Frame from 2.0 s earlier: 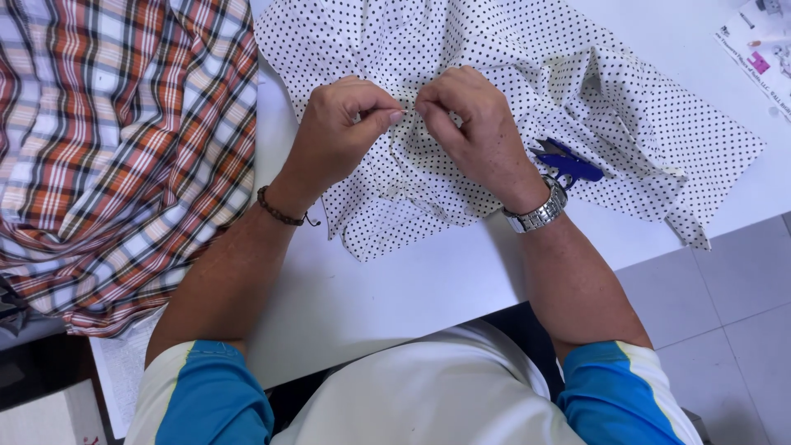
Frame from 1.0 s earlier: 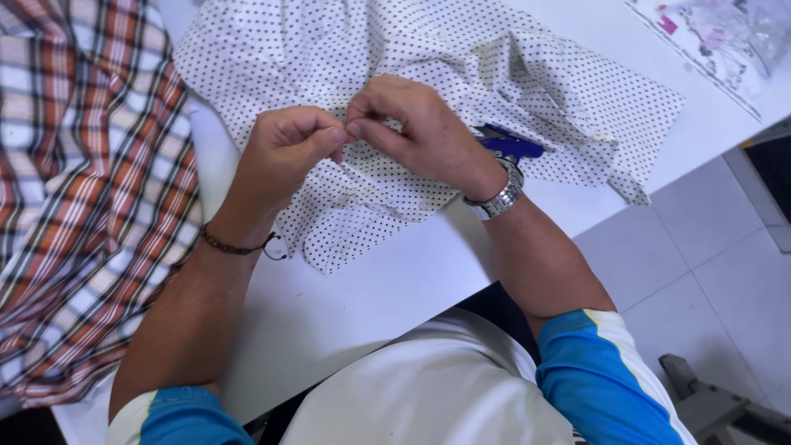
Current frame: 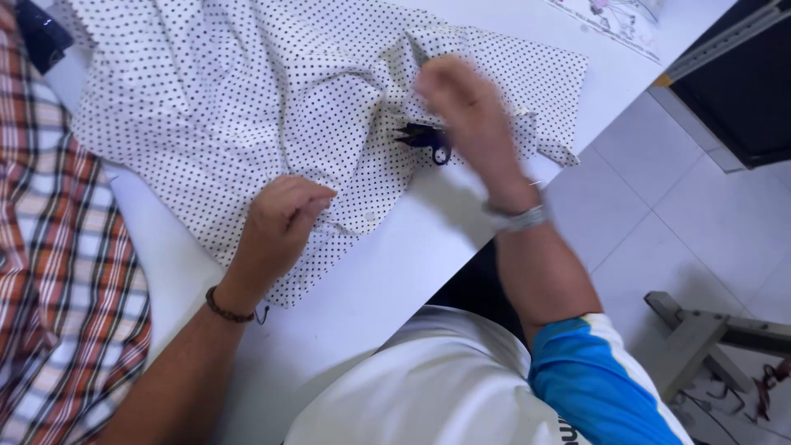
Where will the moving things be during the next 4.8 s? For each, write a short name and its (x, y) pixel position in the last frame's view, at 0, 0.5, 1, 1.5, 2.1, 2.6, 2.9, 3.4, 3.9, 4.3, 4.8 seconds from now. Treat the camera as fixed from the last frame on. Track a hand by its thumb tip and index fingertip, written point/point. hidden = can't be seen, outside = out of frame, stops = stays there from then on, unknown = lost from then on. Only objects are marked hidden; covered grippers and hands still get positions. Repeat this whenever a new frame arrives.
white polka-dot shirt: (297, 111) (309, 98) (306, 100) (310, 121) (308, 127) (313, 115) (321, 115) (308, 100) (298, 108) (292, 135) (316, 184)
sewing needle: hidden hidden hidden hidden hidden hidden hidden hidden hidden (515, 126) (454, 176)
left hand: (325, 196)/(335, 197) (324, 241)/(327, 232) (322, 248)/(323, 245) (320, 248)/(310, 261) (326, 245)/(320, 249) (326, 232)/(319, 240) (338, 233)/(332, 235) (301, 233)/(307, 232) (296, 236)/(299, 236) (295, 234)/(304, 230) (478, 396)/(485, 390)
right hand: (420, 81)/(413, 81) (644, 10)/(643, 18) (631, 11)/(626, 19) (640, 32)/(630, 37) (631, 31)/(626, 36) (632, 13)/(629, 16) (645, 44)/(642, 56) (608, 42)/(614, 59) (600, 42)/(594, 54) (514, 94)/(512, 107) (458, 150)/(454, 155)

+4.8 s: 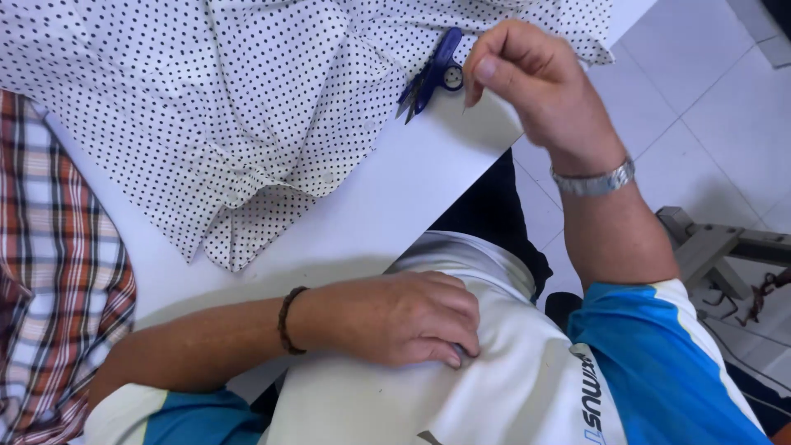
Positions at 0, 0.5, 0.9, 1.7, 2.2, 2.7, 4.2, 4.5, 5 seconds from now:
white polka-dot shirt: (278, 74) (278, 74) (278, 74) (278, 74) (278, 74) (279, 73) (322, 82) (306, 79) (275, 70)
blue thread snips: (434, 73) (434, 73) (434, 73) (434, 73) (452, 99) (391, 114) outside outside outside
sewing needle: (466, 104) (465, 183) (464, 251) (434, 241) (412, 384) stops
left hand: (467, 363)/(475, 353) (426, 302)/(434, 303) (415, 252)/(425, 251) (416, 239)/(425, 240) (288, 186)/(271, 151) (316, 213)/(307, 186) (309, 261)/(296, 249) (293, 259)/(293, 255) (204, 233)/(215, 219)
right hand: (478, 67)/(471, 74) (515, 260)/(503, 257) (499, 254)/(501, 251) (456, 248)/(453, 245) (466, 120)/(438, 106) (389, 106)/(352, 90) outside outside outside

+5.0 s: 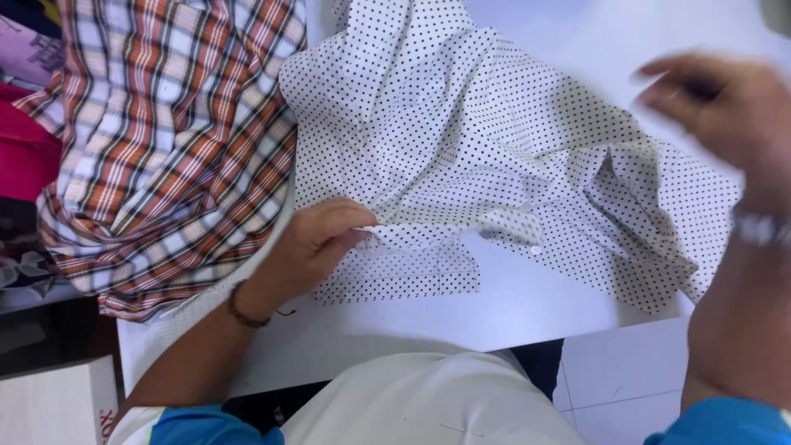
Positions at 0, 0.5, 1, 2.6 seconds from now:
white polka-dot shirt: (476, 155) (457, 153) (461, 209) (441, 186)
blue thread snips: (702, 87) outside (457, 71) (753, 165)
left hand: (368, 236)/(382, 231) outside (371, 24)/(365, 60) unknown
right hand: (648, 93)/(645, 80) (454, 2)/outside (429, 75)/(411, 48) (699, 160)/(705, 152)

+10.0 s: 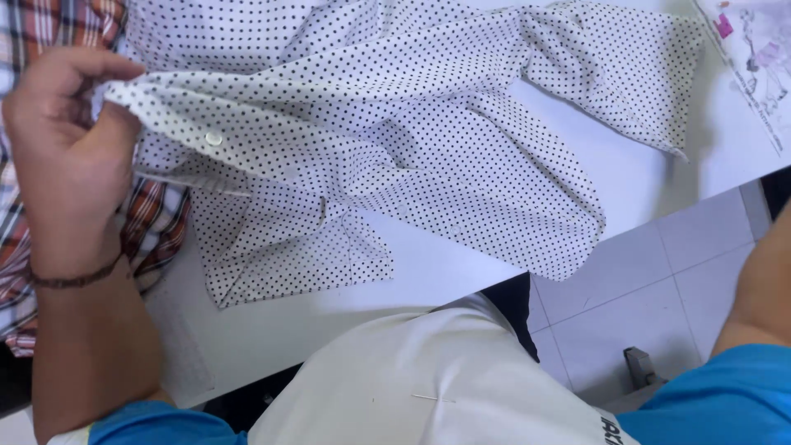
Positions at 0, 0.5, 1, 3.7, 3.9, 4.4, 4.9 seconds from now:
white polka-dot shirt: (377, 117) (363, 115) (362, 122) (362, 124) (328, 123) (303, 133) (312, 142)
left hand: (124, 115)/(140, 71) (158, 185)/(149, 160) (56, 15)/outside (380, 269)/(393, 222) (430, 249)/(457, 202) (422, 216)/(447, 176) (474, 219)/(509, 172)

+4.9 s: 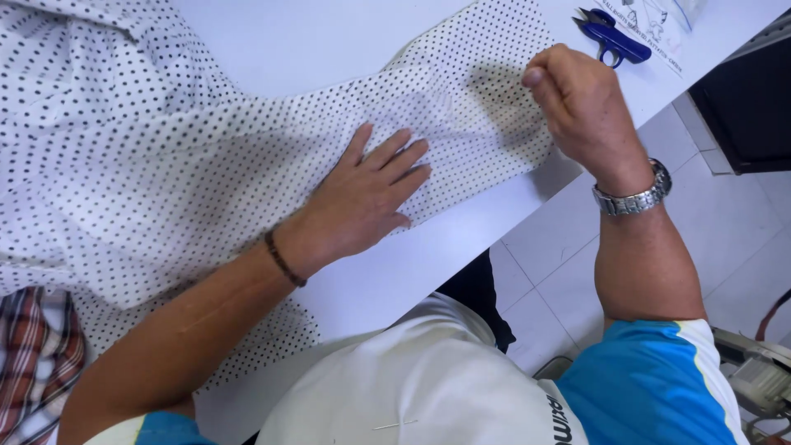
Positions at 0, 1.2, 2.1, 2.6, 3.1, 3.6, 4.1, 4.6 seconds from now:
white polka-dot shirt: (229, 179) (220, 184) (220, 184) (220, 184) (220, 184) (220, 184) (220, 184) (246, 171)
left hand: (405, 224)/(425, 170) (407, 222)/(434, 164) (407, 222)/(432, 169) (397, 218)/(425, 171) (395, 217)/(423, 165) (391, 213)/(421, 161) (429, 177)/(430, 156) (543, 88)/(545, 101)
right hand: (529, 70)/(529, 81) (458, 96)/(470, 106) (478, 79)/(483, 86) unknown

